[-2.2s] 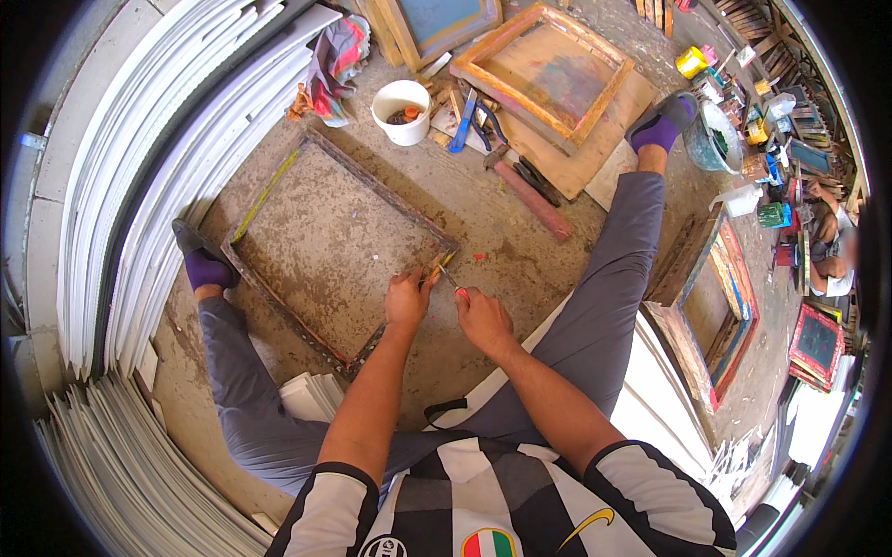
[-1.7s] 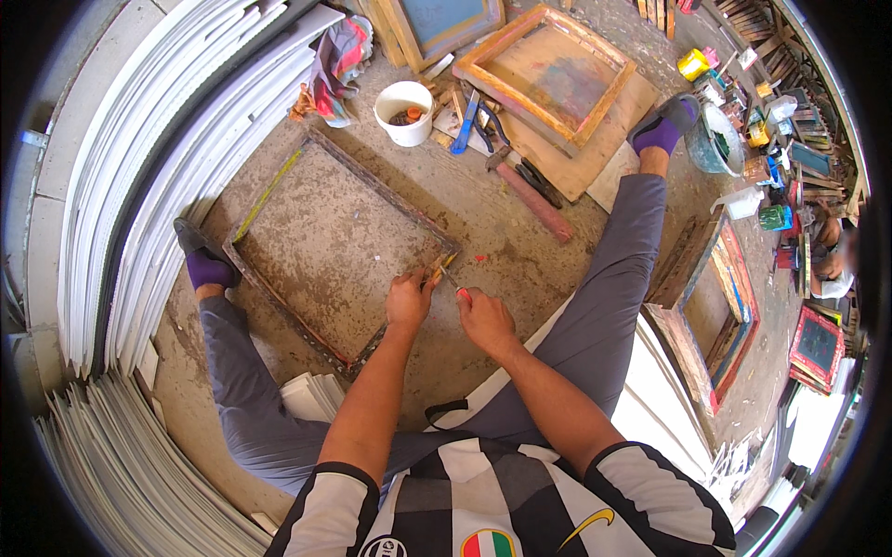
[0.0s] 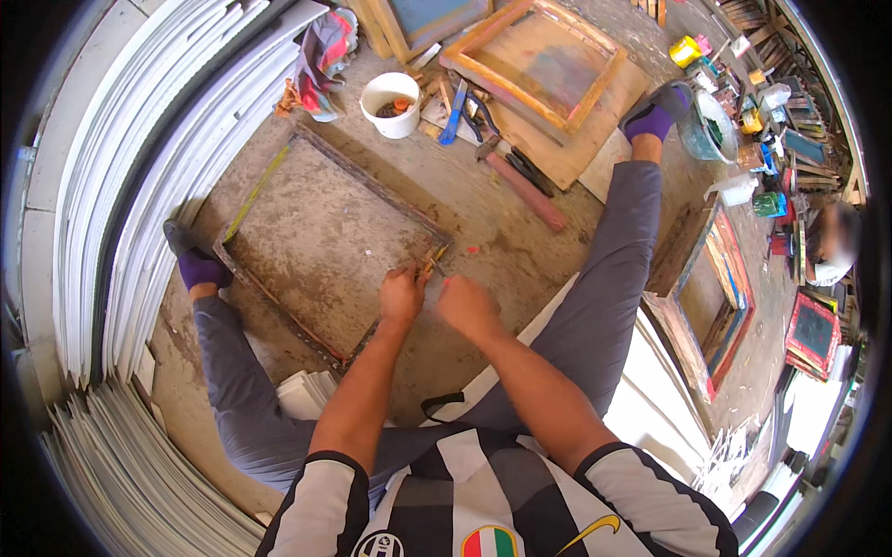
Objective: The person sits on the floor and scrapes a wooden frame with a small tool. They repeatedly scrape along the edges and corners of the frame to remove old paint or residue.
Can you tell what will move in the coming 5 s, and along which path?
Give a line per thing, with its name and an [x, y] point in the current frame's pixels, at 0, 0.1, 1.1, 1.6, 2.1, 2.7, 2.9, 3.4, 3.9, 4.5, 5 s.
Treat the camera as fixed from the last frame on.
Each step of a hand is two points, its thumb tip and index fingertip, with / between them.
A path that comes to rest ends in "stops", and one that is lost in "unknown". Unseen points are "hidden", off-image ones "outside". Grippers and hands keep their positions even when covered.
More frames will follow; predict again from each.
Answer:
small red-handled scraper knife: [445, 278] [451, 279] [445, 283] [449, 292] [453, 293] [459, 291] [458, 278] [453, 276] stops
right hand: [447, 286]/[455, 296] [449, 283]/[456, 295] [447, 289]/[445, 296] [448, 290]/[446, 294] [454, 287]/[448, 290] [459, 284]/[454, 290] [459, 282]/[462, 268] [457, 283]/[461, 271] [455, 283]/[461, 273] [453, 279]/[451, 281] [446, 289]/[451, 283]

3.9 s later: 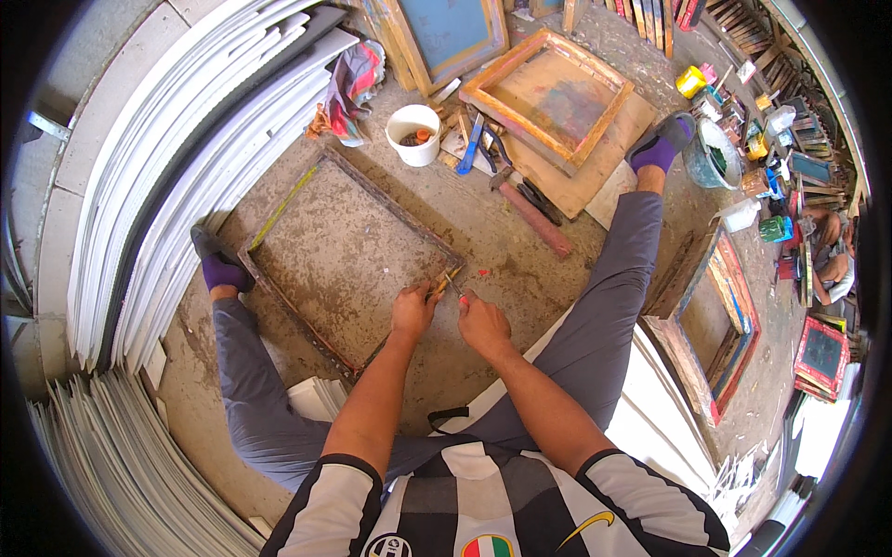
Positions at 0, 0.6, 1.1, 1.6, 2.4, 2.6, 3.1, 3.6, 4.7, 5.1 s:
small red-handled scraper knife: [461, 295] [461, 297] [457, 297] [457, 300] [470, 296] [466, 298] [465, 299] [456, 296] [479, 290] [464, 302]

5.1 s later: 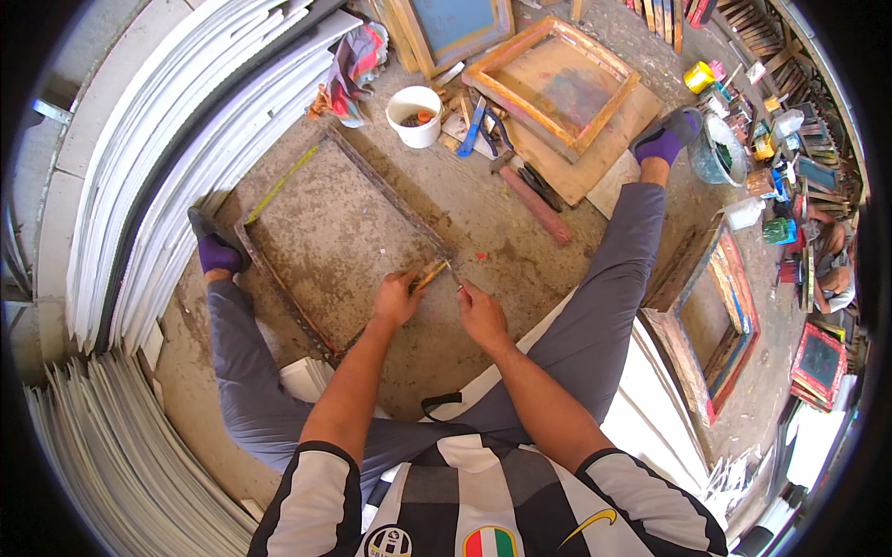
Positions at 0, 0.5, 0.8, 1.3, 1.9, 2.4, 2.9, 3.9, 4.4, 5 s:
dark paint-stained wooden frame: [340, 245] [341, 244] [340, 243] [341, 243] [339, 245] [355, 244] [369, 237] [324, 222] stops
small red-handled scraper knife: [460, 285] [459, 285] [457, 283] [453, 282] [463, 298] [481, 262] [484, 268] [431, 297] stops
left hand: [424, 293]/[415, 271] [436, 279]/[426, 268] [436, 279]/[425, 266] [436, 279]/[428, 263] [435, 280]/[425, 263] [445, 300]/[447, 278] [451, 304]/[454, 283] [397, 307]/[382, 284] [397, 304]/[384, 288] [399, 306]/[387, 291]
right hand: [461, 295]/[463, 280] [461, 293]/[463, 279] [459, 294]/[462, 279] [450, 295]/[455, 280] [462, 284]/[453, 281] [471, 270]/[481, 262] [476, 274]/[486, 270] [439, 308]/[431, 293] [440, 309]/[429, 295] [436, 309]/[424, 296]

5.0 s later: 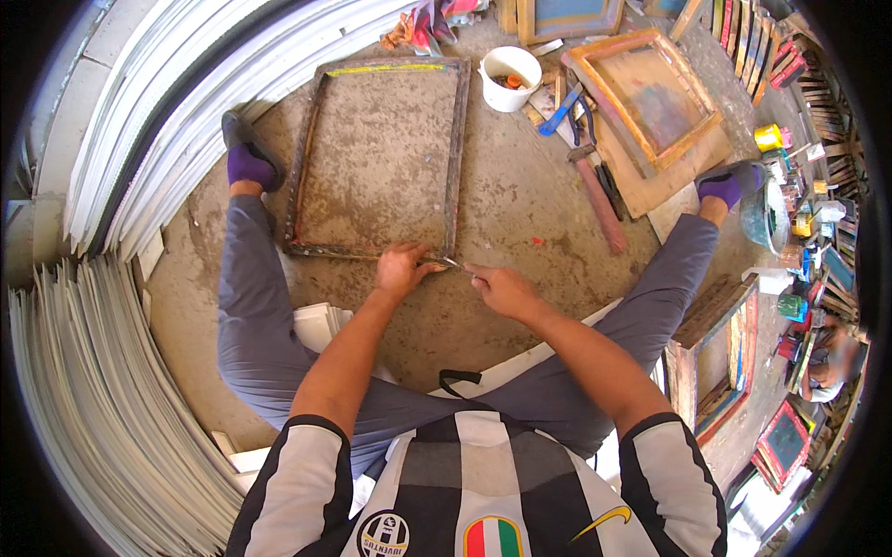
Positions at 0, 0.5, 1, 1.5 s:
left hand: [436, 269]/[426, 249] [437, 269]/[426, 248] [418, 269]/[410, 249] [418, 268]/[409, 250]

